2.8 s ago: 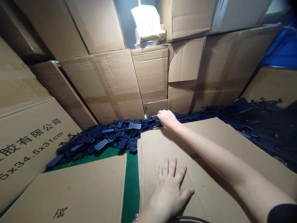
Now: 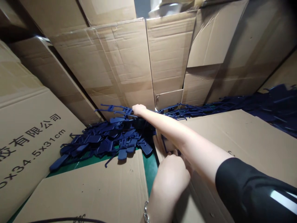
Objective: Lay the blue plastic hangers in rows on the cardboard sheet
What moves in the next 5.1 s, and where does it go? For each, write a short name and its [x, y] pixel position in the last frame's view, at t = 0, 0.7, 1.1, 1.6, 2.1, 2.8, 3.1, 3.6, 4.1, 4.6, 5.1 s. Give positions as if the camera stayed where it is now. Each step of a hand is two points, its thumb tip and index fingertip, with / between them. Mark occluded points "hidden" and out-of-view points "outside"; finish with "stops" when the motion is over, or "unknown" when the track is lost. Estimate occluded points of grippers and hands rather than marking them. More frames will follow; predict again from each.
bunch of blue plastic hangers: [123, 112] [166, 119] [161, 122] [164, 132] [161, 133] [160, 137] [163, 136] [174, 135] [139, 135] [43, 181] [49, 177]
right hand: [137, 114]/[134, 111] [176, 130]/[175, 123] [166, 132]/[171, 126] [172, 143]/[172, 138] [174, 146]/[175, 138] [170, 133]/[176, 135] [175, 126]/[180, 138] [188, 97]/[190, 110] [142, 121]/[135, 101] [125, 144]/[123, 142] [114, 150]/[114, 145]

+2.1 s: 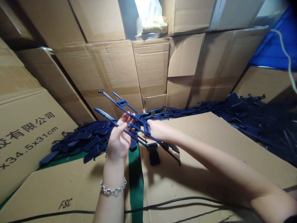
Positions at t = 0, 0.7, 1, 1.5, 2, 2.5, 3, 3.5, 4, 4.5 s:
bunch of blue plastic hangers: [135, 125] [135, 129] [136, 127] [140, 125] [119, 126] [47, 152] [51, 150] [46, 152] [51, 150] [54, 148]
small bunch of blue plastic hangers: hidden hidden hidden hidden hidden hidden hidden hidden [129, 95] [128, 129]
left hand: [129, 123]/[127, 114] [116, 119]/[124, 120] [113, 120]/[120, 116] [117, 120]/[124, 120] [120, 118]/[123, 121] [39, 147]/[35, 146] [46, 147]/[37, 149] [42, 151]/[31, 148] [46, 149]/[37, 146] [50, 147]/[41, 145]
right hand: [145, 135]/[148, 130] [142, 126]/[149, 128] [143, 120]/[149, 129] [146, 99]/[152, 108] [122, 116]/[119, 102] [112, 139]/[110, 138] [102, 145]/[103, 142] [112, 129]/[110, 130] [128, 101]/[131, 92] [125, 129]/[128, 127]

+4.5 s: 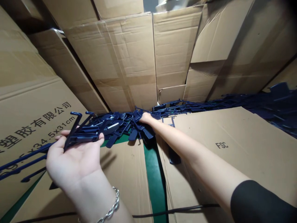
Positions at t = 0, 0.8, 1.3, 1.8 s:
bunch of blue plastic hangers: [74, 139] [87, 134] [86, 134] [102, 122]
small bunch of blue plastic hangers: [142, 121] [145, 115] [142, 116] [162, 85]
left hand: [70, 138]/[60, 135] [88, 127]/[79, 129] [87, 131]/[78, 130] [105, 113]/[108, 120]
right hand: [139, 121]/[141, 119] [141, 115]/[141, 111] [143, 113]/[142, 110] [165, 79]/[167, 71]

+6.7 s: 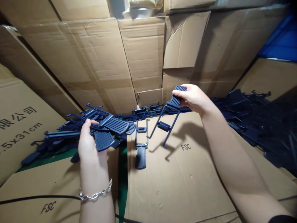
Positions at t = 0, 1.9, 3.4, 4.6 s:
bunch of blue plastic hangers: hidden [113, 130] [102, 126] [125, 126]
blue plastic hanger: [169, 116] [155, 144] [157, 141] [157, 141]
blue plastic hanger: hidden [116, 133] [175, 139] hidden
right hand: [172, 94]/[176, 93] [147, 129]/[144, 129] [170, 140]/[168, 131] [142, 144]/[145, 114]

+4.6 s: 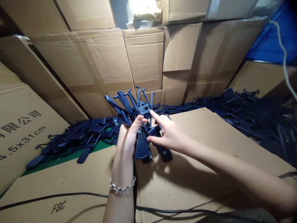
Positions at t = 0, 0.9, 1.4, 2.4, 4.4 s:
bunch of blue plastic hangers: [135, 121] [122, 121] [125, 116] [126, 117] [136, 125]
blue plastic hanger: [152, 123] [187, 129] stops
blue plastic hanger: [142, 130] [132, 124] [148, 121] [208, 125] [196, 126]
left hand: [141, 116]/[144, 119] [124, 112]/[126, 111] [138, 116]/[139, 110] [139, 114]/[143, 111] [147, 120]/[153, 120]
right hand: [149, 137]/[151, 110] [185, 134]/[184, 130] [151, 129]/[151, 109] [207, 131]/[211, 129] [219, 131]/[221, 130]

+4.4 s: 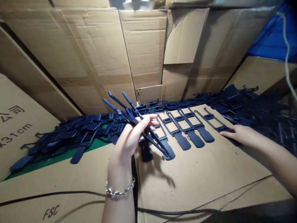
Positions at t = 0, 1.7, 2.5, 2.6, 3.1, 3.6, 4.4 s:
bunch of blue plastic hangers: [137, 123] hidden [154, 141] [161, 145] [158, 134] [88, 123] [85, 122]
blue plastic hanger: [220, 126] [223, 119] stops
blue plastic hanger: hidden hidden [168, 134] [181, 141] [185, 141] [263, 137] [146, 163]
cardboard sheet marked FSC: [195, 152] [191, 147] [193, 144] stops
right hand: [221, 128]/[222, 128] [192, 200]/[174, 171] [204, 139]/[197, 118] [210, 135]/[202, 110] [198, 133]/[199, 127] [250, 147]/[241, 113] [143, 210]/[140, 198]

